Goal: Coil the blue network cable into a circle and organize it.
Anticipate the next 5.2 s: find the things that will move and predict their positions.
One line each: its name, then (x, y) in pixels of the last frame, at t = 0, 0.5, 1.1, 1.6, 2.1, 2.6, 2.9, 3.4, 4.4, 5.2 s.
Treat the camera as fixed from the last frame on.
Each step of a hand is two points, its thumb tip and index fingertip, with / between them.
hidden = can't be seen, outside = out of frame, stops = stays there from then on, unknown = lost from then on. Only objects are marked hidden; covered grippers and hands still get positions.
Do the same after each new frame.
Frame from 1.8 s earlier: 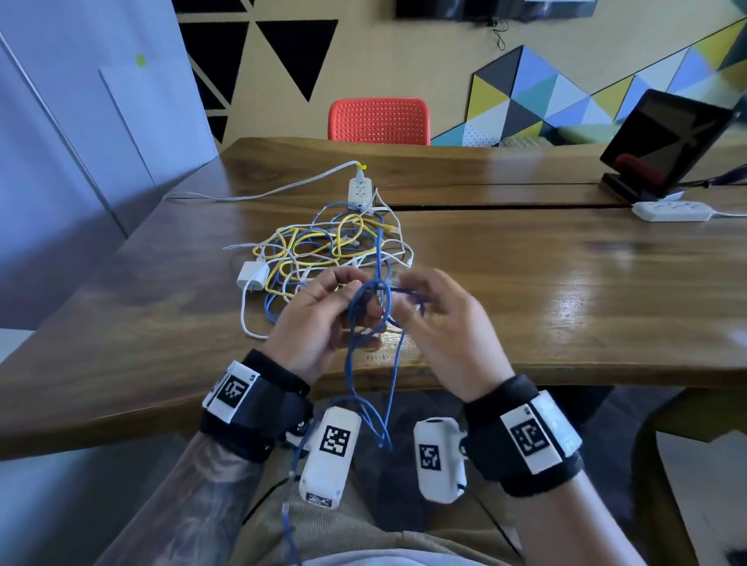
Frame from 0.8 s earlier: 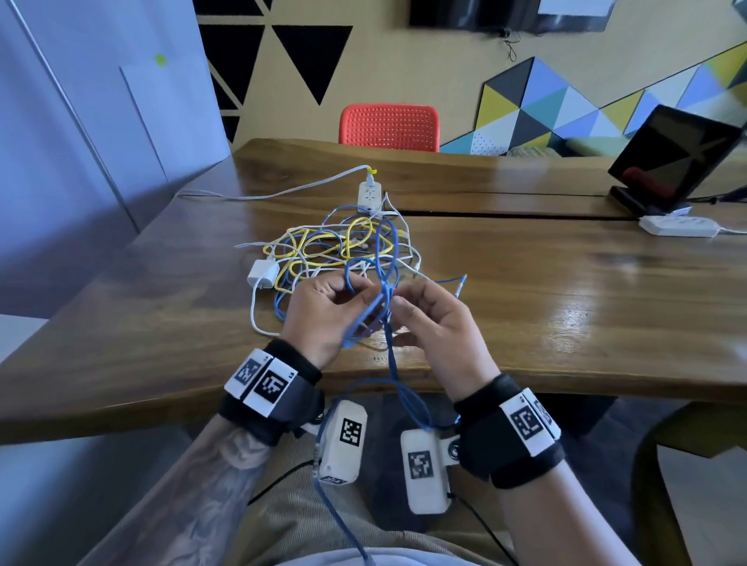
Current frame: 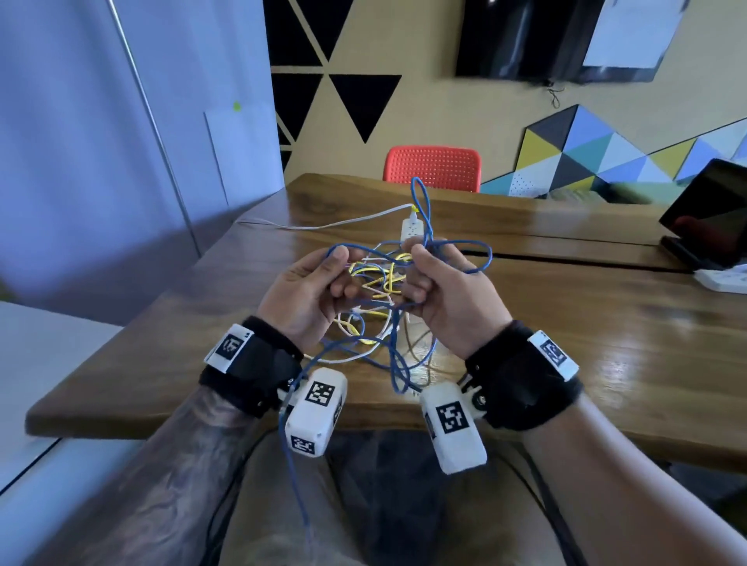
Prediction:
blue network cable: (403, 259) (369, 258) (353, 211) (340, 233) (383, 250) (383, 192) (356, 195) (448, 127) (325, 409) (331, 391)
left hand: (343, 253)/(365, 258) (320, 262)/(318, 265) (193, 191)/(205, 211) (169, 202)/(177, 207) (344, 203)/(347, 205) (300, 245)/(300, 265) (341, 213)/(342, 231) (342, 287)/(340, 321) (284, 318)/(296, 308) (300, 393)/(311, 411)
right hand: (411, 251)/(406, 246) (431, 261)/(434, 253) (494, 207)/(503, 241) (509, 232)/(522, 271) (361, 205)/(356, 207) (460, 126)/(458, 147) (379, 188)/(376, 157) (496, 72)/(494, 92) (336, 446)/(326, 431) (349, 403)/(337, 391)

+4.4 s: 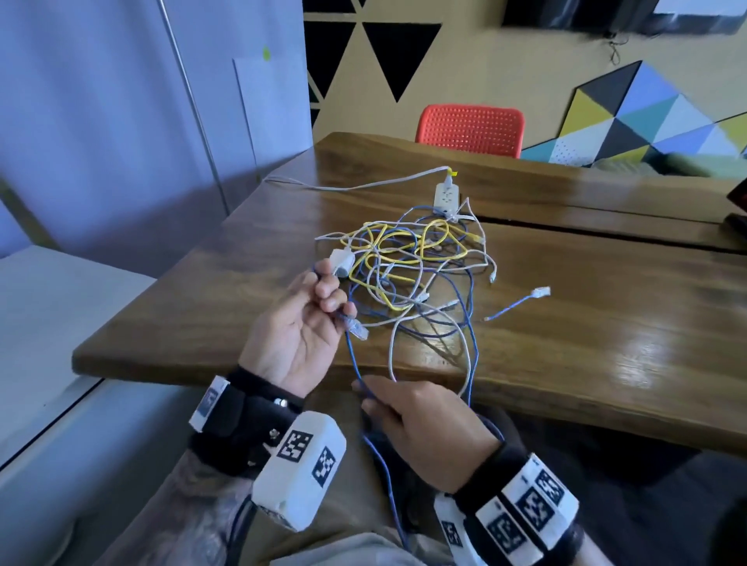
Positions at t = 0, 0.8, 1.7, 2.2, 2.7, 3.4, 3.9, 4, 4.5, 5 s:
blue network cable: (356, 371) (362, 354) (408, 372) (436, 398) (465, 338) (428, 219) (373, 262) (373, 271) (386, 380) (435, 351)
white data cable: (432, 333) (432, 333) (432, 333) (444, 307) (486, 225) (542, 275) stops
left hand: (318, 276)/(331, 267) (331, 354)/(343, 372) (392, 397)/(398, 395) (393, 389)/(383, 416) (383, 375)/(371, 410) (344, 298)/(343, 333) (323, 237)/(327, 283) (329, 236)/(341, 275) (375, 321)/(384, 330) (378, 334)/(365, 369)
right hand: (366, 408)/(355, 393) (380, 367)/(368, 355) (392, 380)/(406, 375) (443, 275)/(445, 297) (452, 264)/(458, 256) (419, 301)/(405, 333) (426, 309)/(390, 283) (394, 333)/(376, 318) (365, 401)/(386, 399) (486, 292)/(455, 314)

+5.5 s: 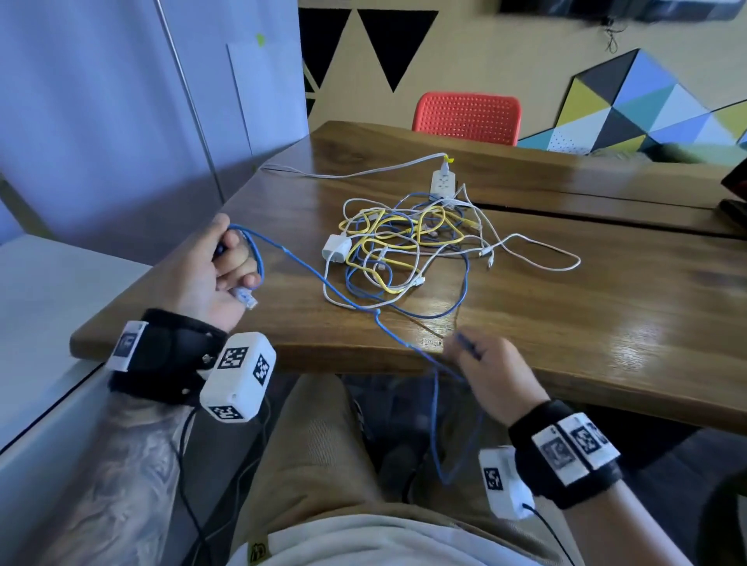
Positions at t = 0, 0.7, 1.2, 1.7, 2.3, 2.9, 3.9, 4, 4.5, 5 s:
blue network cable: (373, 313) (420, 311) (360, 305) (370, 307) (369, 338) (367, 343) (360, 302) (354, 298) (397, 324) (402, 288)
left hand: (222, 215)/(224, 242) (350, 251)/(350, 285) (338, 248)/(347, 244) (364, 291)/(370, 294) (370, 312)/(358, 331) (362, 331)/(348, 345) (348, 265)/(360, 259) (343, 263)/(355, 259) (392, 342)/(395, 350) (383, 300)/(370, 323)
right hand: (450, 341)/(460, 362) (444, 269)/(443, 243) (363, 352)/(362, 350) (386, 338)/(384, 348) (449, 290)/(447, 307) (362, 377)/(366, 328) (367, 378)/(366, 353) (364, 383)/(378, 379) (436, 313)/(439, 329) (486, 281)/(487, 318)

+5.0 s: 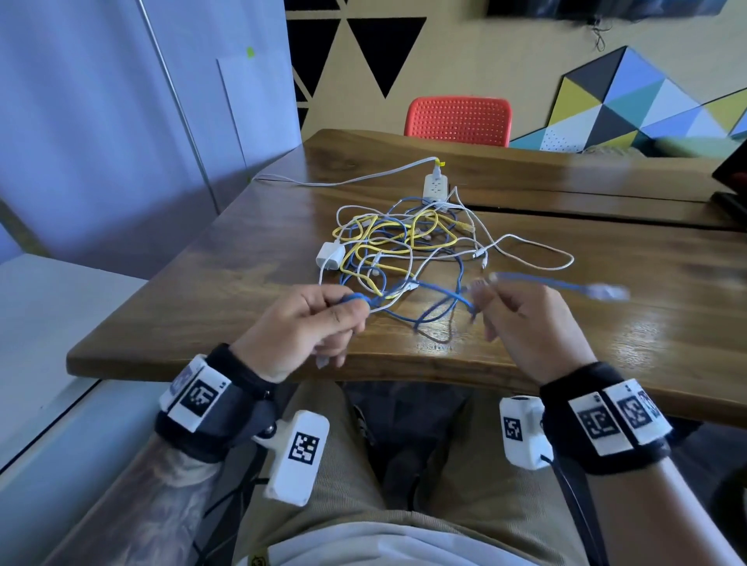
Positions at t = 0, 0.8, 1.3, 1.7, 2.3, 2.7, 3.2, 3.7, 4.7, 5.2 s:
blue network cable: (391, 294) (379, 309) (379, 284) (358, 292) (397, 323) (352, 280) (382, 341) (394, 332) (401, 323) (398, 320)
left hand: (371, 308)/(359, 330) (384, 287)/(369, 316) (367, 245)/(405, 236) (371, 284)/(381, 282) (396, 308)/(399, 339) (326, 248)/(349, 254) (398, 308)/(401, 350) (398, 308)/(394, 335) (397, 280)/(383, 312) (392, 278)/(399, 298)
right hand: (475, 284)/(479, 320) (404, 320)/(395, 281) (358, 359)/(367, 371) (378, 351)/(376, 353) (425, 296)/(412, 299) (382, 363)/(373, 363) (409, 328)/(414, 307) (406, 324)/(408, 334) (436, 301)/(424, 313) (419, 301)/(396, 304)

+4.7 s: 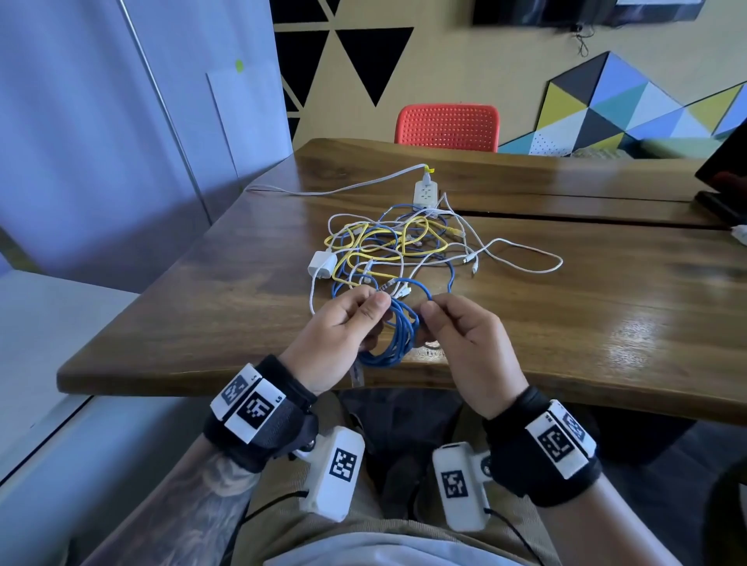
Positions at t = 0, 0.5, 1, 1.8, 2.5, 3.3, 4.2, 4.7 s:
blue network cable: (391, 330) (389, 328) (388, 326) (387, 317) (393, 330) (394, 319) (399, 320) (410, 317)
left hand: (386, 289)/(373, 320) (381, 287)/(389, 306) (376, 290)/(386, 312) (379, 279)/(388, 298) (390, 301)/(393, 296) (395, 309)/(396, 278) (389, 281)/(396, 300) (407, 293)/(408, 300)
right hand: (426, 308)/(414, 320) (408, 308)/(387, 312) (408, 311)/(404, 315) (403, 352)/(408, 308) (404, 302)/(420, 295) (405, 303)/(405, 302) (415, 296)/(419, 286) (431, 273)/(439, 270)

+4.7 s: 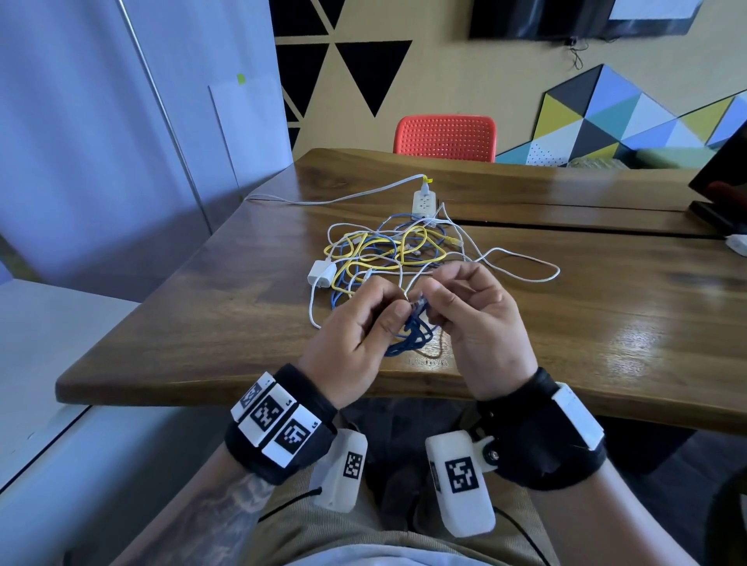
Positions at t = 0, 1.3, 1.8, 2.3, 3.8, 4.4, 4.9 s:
blue network cable: (409, 328) (391, 335) (385, 353) (378, 363) (320, 306) (255, 314) (238, 303)
left hand: (405, 304)/(406, 311) (403, 310)/(413, 316) (400, 332)/(410, 334) (395, 325)/(382, 351) (296, 295)/(305, 289) (238, 306)/(244, 303) (226, 285)/(228, 291)
right hand: (429, 284)/(437, 280) (423, 296)/(413, 278) (419, 332)/(403, 324) (412, 332)/(400, 330) (337, 306)/(331, 302) (270, 319)/(270, 308) (242, 307)/(255, 300)

